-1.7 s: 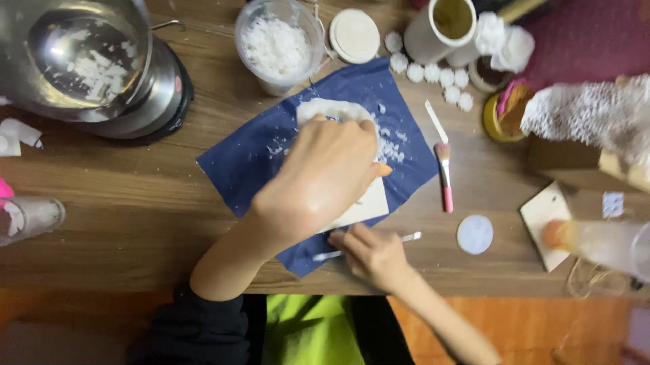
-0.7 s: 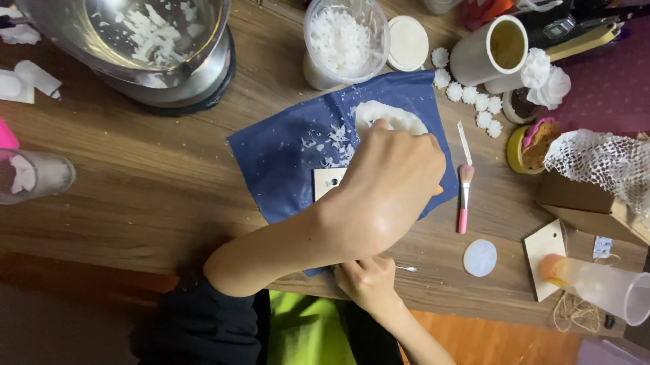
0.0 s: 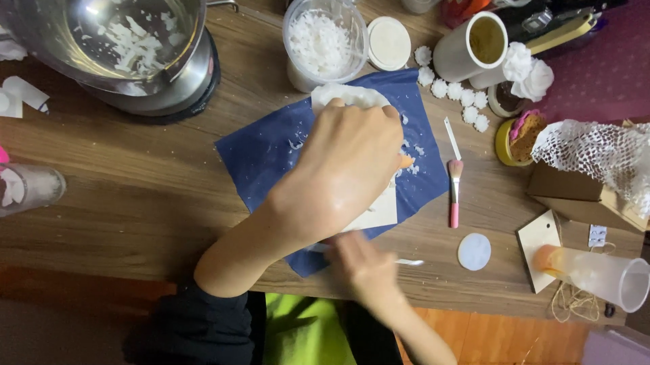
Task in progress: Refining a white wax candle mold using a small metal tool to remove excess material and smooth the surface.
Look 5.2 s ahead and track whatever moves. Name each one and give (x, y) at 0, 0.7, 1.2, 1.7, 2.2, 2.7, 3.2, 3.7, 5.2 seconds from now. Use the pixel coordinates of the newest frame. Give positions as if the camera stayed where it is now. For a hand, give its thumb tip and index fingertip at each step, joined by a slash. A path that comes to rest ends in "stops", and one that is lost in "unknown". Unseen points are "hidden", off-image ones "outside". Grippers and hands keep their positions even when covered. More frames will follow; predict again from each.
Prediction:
white wax ring: (349, 102) (348, 102) (343, 100) (349, 102) (346, 99) (357, 102) (358, 106) (354, 99) (454, 98)
small metal sculpting tool: (366, 255) (369, 253) (384, 239) (369, 239) (369, 236) (397, 249) (413, 196) (406, 191) (477, 147)
left hand: (410, 165)/(374, 142) (407, 164)/(373, 142) (403, 158)/(366, 138) (409, 159)/(373, 139) (406, 159)/(370, 137) (407, 163)/(371, 145) (404, 162)/(370, 147) (398, 149)/(361, 134) (474, 146)/(448, 128)
right hand: (338, 241)/(341, 243) (361, 258)/(358, 243) (375, 232)/(382, 243) (361, 230)/(373, 249) (363, 230)/(374, 248) (396, 253)/(403, 253) (414, 197)/(428, 210) (402, 193)/(419, 207) (475, 177)/(466, 141)

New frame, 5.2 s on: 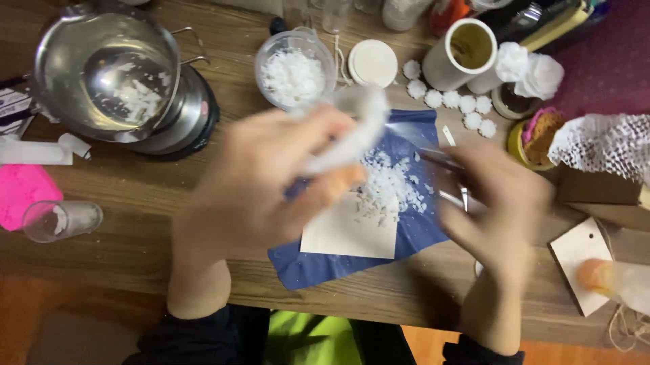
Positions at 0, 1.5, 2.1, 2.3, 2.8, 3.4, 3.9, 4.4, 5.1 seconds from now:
white wax ring: (343, 128) (427, 179) (426, 134) (439, 144) (413, 140) (434, 150) (336, 145) (334, 153) (333, 158)
small metal sculpting tool: (442, 160) (533, 249) (500, 244) (509, 242) (516, 249) (514, 245) (509, 190) (348, 265) (356, 249)
left hand: (357, 170)/(354, 152) (425, 228)/(425, 207) (442, 247)/(455, 177) (472, 253)/(471, 178) (473, 271)/(443, 184) (482, 267)/(428, 195) (367, 199)/(334, 177) (370, 203)/(337, 175) (360, 205)/(329, 179)
right hand: (443, 191)/(431, 155) (516, 254)/(504, 239) (467, 239)/(450, 223) (476, 238)/(457, 221) (488, 238)/(459, 223) (486, 243)/(457, 223) (498, 193)/(488, 189) (343, 281)/(336, 279) (348, 251)/(346, 257)

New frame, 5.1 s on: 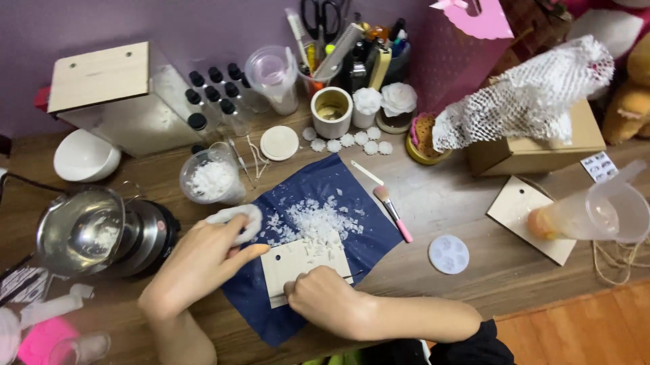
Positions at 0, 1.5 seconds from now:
white wax ring: (236, 224) (250, 212)
small metal sculpting tool: (310, 287) (319, 267)
left hand: (268, 249)/(243, 239) (277, 228)/(261, 216)
right hand: (303, 291)/(305, 297) (328, 273)/(308, 267)

